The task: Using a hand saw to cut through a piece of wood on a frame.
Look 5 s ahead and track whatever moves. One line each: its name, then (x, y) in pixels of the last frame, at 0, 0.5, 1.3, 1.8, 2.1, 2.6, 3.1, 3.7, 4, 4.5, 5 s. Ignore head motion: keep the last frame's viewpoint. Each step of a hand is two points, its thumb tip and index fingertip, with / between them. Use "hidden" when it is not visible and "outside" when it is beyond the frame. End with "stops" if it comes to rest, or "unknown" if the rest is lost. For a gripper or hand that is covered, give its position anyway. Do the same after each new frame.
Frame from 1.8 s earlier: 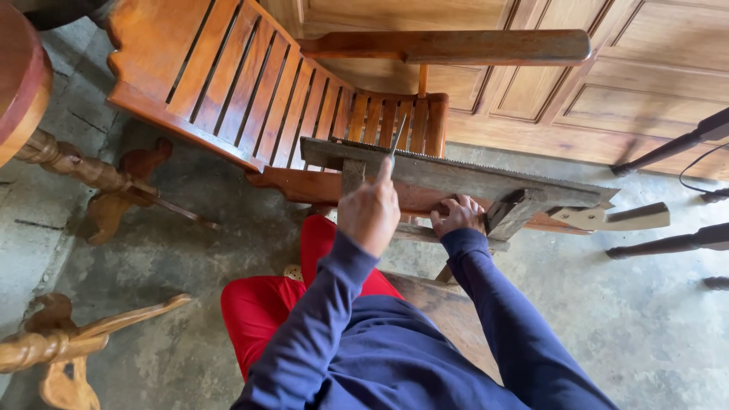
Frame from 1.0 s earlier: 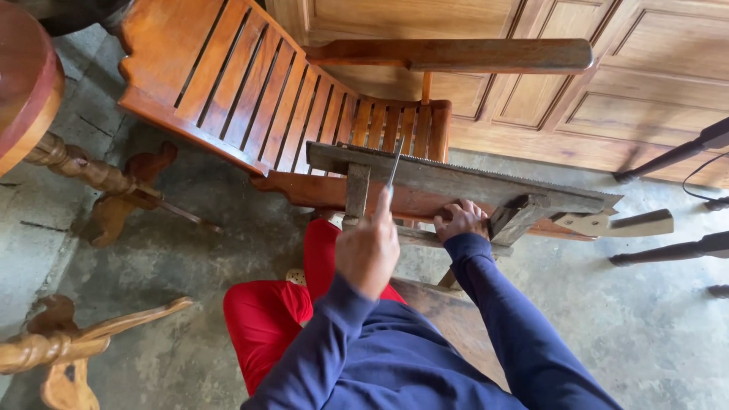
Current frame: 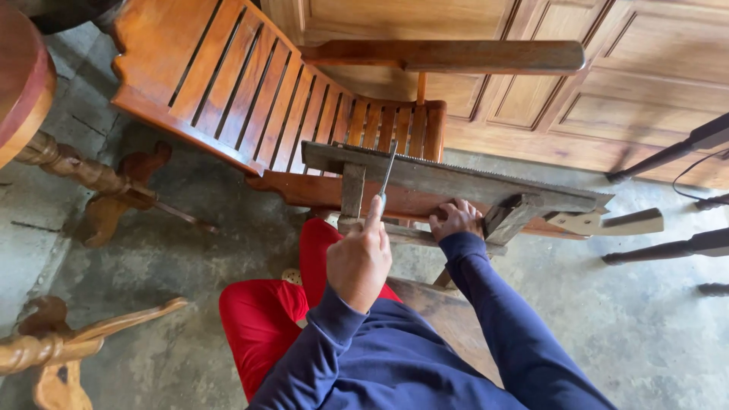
slim metal file with grey handle: (383, 192) (383, 188) (390, 173) (392, 171) (381, 234) (376, 207) (384, 164) (389, 158) (384, 177) (380, 199) (376, 198)
left hand: (383, 226)/(376, 193) (386, 221)/(379, 189) (388, 203)/(381, 175) (391, 204)/(384, 171) (375, 261)/(367, 223) (372, 242)/(367, 210) (386, 198)/(379, 164) (391, 182)/(384, 155) (380, 209)/(376, 181) (378, 236)/(372, 199) (375, 230)/(370, 201)

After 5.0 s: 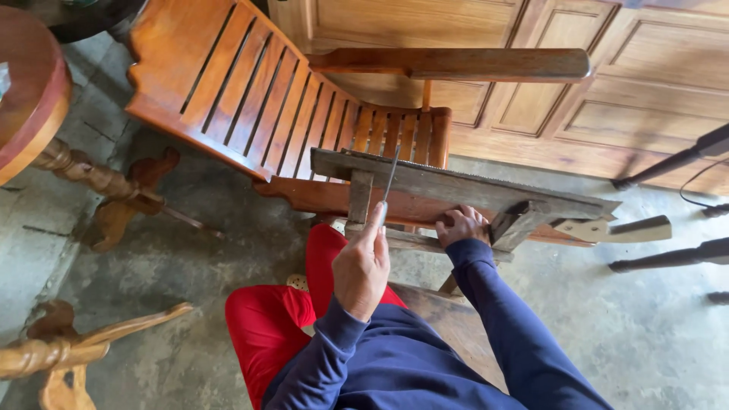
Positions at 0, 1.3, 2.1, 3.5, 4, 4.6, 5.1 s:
slim metal file with grey handle: (385, 199) (401, 163) (392, 202) (390, 201) (397, 185) (396, 170) (398, 169)
left hand: (384, 231)/(379, 202) (399, 185)/(394, 160) (390, 240)/(384, 204) (389, 233)/(384, 201) (397, 217)/(390, 186) (394, 194)/(390, 169) (398, 197)/(391, 169)

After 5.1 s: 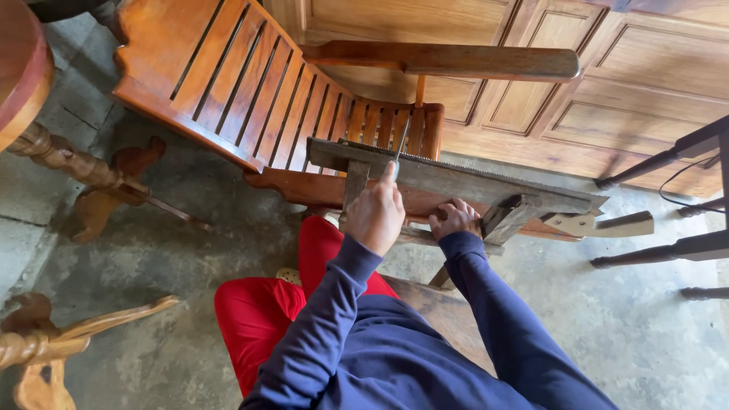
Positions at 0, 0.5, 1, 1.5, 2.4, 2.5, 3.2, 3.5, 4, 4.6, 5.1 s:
slim metal file with grey handle: (396, 161) (395, 158) (399, 155) (381, 208) (397, 158) (398, 163) (384, 201) (360, 201) (374, 207) stops
left hand: (396, 187)/(389, 161) (395, 186)/(389, 159) (399, 186)/(394, 156) (372, 244)/(371, 211) (393, 193)/(390, 158) (394, 200)/(390, 161) (379, 237)/(377, 202) (341, 232)/(354, 208) (349, 236)/(365, 215) (346, 230)/(365, 215) (370, 235)/(365, 212)

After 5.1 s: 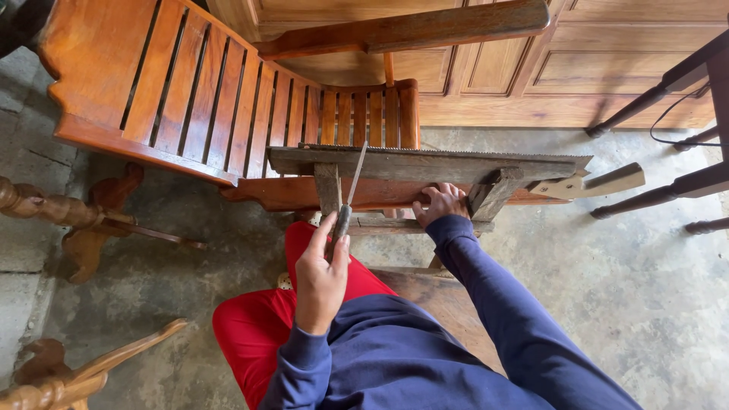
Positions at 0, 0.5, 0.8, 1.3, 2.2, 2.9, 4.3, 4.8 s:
slim metal file with grey handle: (349, 204) (350, 203) (338, 198) (349, 204) (355, 169) (354, 195) (359, 158) (360, 151)
left hand: (345, 238)/(337, 214) (353, 244)/(333, 221) (335, 233)/(324, 214) (346, 238)/(340, 210) (351, 196)/(345, 172) (356, 230)/(343, 200) (363, 188)/(350, 158) (364, 180)/(349, 149)

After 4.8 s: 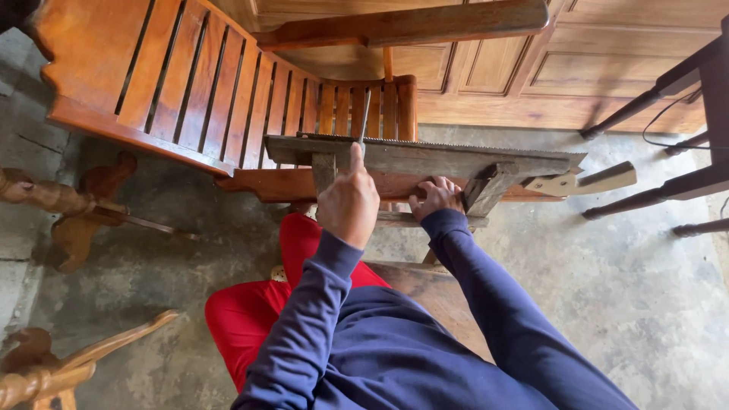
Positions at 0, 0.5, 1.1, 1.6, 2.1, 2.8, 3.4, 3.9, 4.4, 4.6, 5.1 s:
slim metal file with grey handle: (361, 142) (358, 153) (357, 148) (358, 143) (337, 196) (351, 195) (348, 195) (354, 151) (348, 189) (355, 165) (351, 190)
left hand: (365, 172)/(351, 140) (364, 184)/(348, 153) (362, 177)/(347, 149) (363, 171)/(349, 142) (336, 238)/(325, 203) (358, 235)/(344, 199) (352, 232)/(337, 197) (356, 181)/(344, 152) (354, 228)/(339, 190) (363, 204)/(346, 165) (355, 229)/(339, 189)

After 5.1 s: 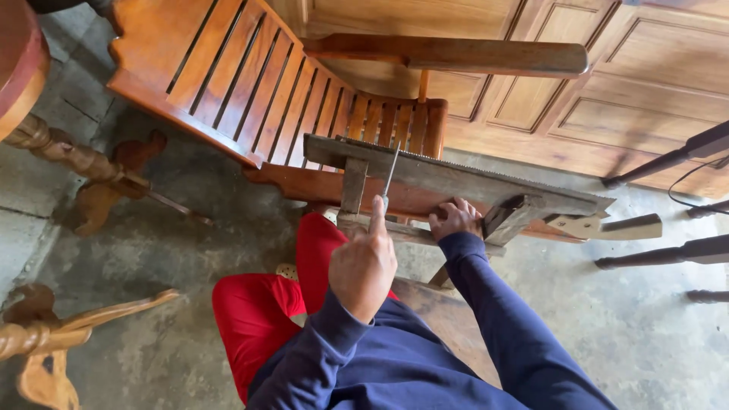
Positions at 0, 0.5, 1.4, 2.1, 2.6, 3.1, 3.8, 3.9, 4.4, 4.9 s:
slim metal file with grey handle: (385, 196) (386, 186) (400, 157) (397, 158) (400, 154) (394, 157) (381, 176) (379, 181) (375, 178) (378, 188)
left hand: (384, 234)/(374, 193) (384, 227)/(375, 184) (402, 190)/(393, 155) (392, 188)/(389, 154) (395, 183)/(391, 150) (387, 186)/(384, 152) (377, 208)/(372, 176) (379, 213)/(370, 180) (370, 214)/(367, 180) (372, 225)/(369, 190)
right hand: (432, 216)/(442, 207) (433, 218)/(442, 207) (437, 221)/(446, 212) (442, 227)/(442, 213) (507, 268)/(511, 263) (454, 255)/(479, 253) (453, 257)/(479, 256) (456, 255)/(478, 256) stops

